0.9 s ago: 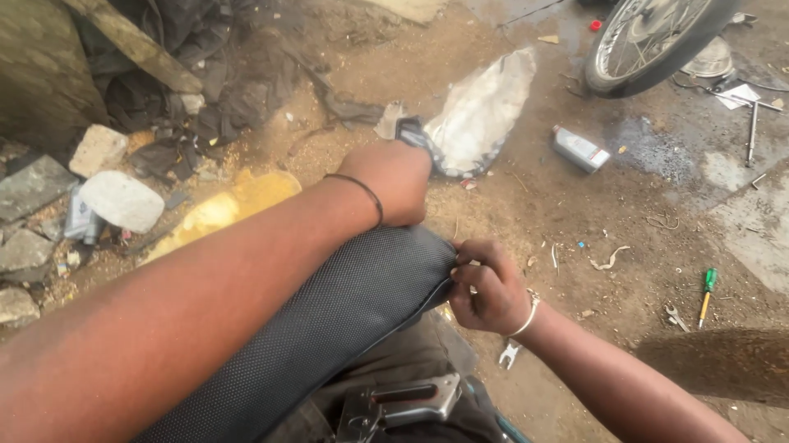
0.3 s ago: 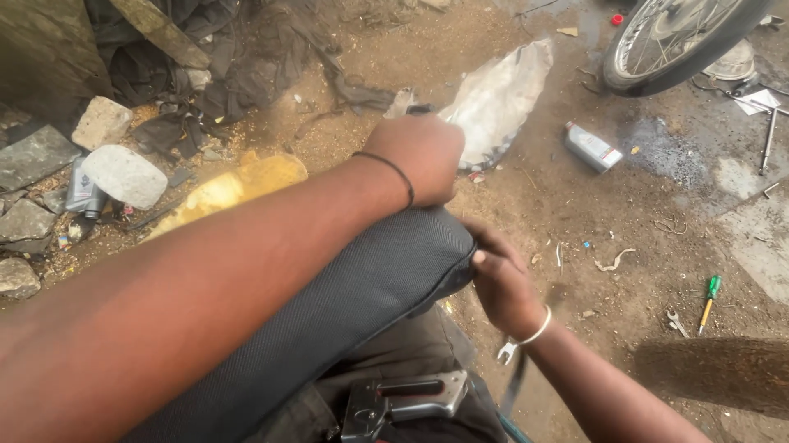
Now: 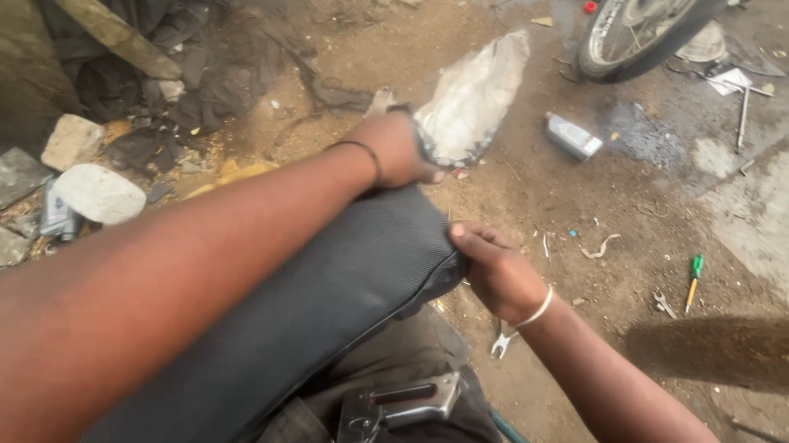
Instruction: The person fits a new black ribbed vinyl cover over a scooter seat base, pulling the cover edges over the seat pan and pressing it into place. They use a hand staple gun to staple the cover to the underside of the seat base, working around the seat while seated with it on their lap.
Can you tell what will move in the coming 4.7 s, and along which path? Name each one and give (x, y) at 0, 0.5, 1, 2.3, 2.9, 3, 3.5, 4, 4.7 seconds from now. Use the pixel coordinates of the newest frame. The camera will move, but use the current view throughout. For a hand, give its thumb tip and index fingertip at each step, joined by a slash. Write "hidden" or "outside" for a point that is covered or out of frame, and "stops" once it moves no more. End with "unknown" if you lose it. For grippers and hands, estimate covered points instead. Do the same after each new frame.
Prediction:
scooter seat with black vinyl cover: (290, 314) (307, 302) (282, 293) (280, 279) (247, 305) (233, 312) (250, 304) (230, 325) (215, 305)
left hand: (439, 181)/(414, 166) (395, 249)/(360, 252) (398, 223)/(376, 234) (383, 223)/(359, 233) (376, 221)/(369, 233) (378, 221)/(378, 235) (367, 228)/(344, 238) (365, 289)/(334, 286) (369, 297)/(339, 303)
right hand: (462, 227)/(437, 237) (435, 255)/(423, 260) (418, 231)/(409, 238) (362, 328)/(370, 280) (325, 331)/(398, 217) (332, 303)/(391, 214) (413, 276)/(390, 238) (399, 358)/(367, 299) outside/(408, 385)

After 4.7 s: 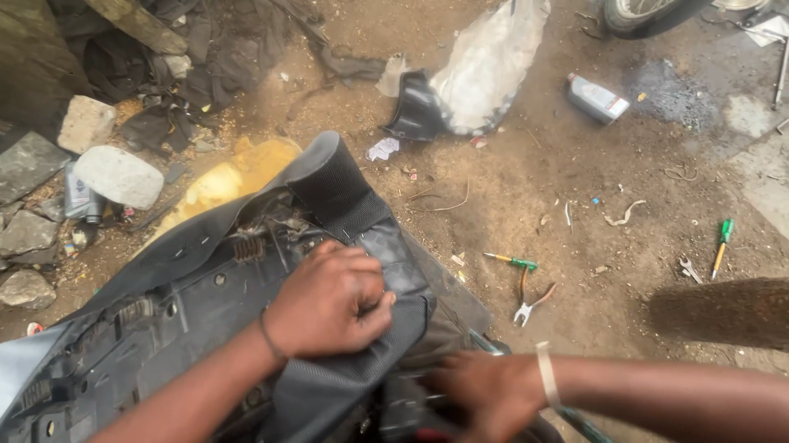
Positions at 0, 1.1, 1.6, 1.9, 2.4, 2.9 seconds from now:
scooter seat with black vinyl cover: (222, 326) (270, 302) (269, 292) (269, 285) (268, 270) (241, 253)
metal staple gun: (413, 404) (450, 313) (468, 309) (480, 307) (502, 303) (446, 283)
left hand: (390, 303)/(357, 312) (391, 348)/(374, 361) unknown
right hand: outside/(430, 379) (451, 321)/(438, 316) (499, 365)/(496, 372) (533, 352)/(540, 359) (544, 315)/(491, 278) (463, 289)/(458, 290)

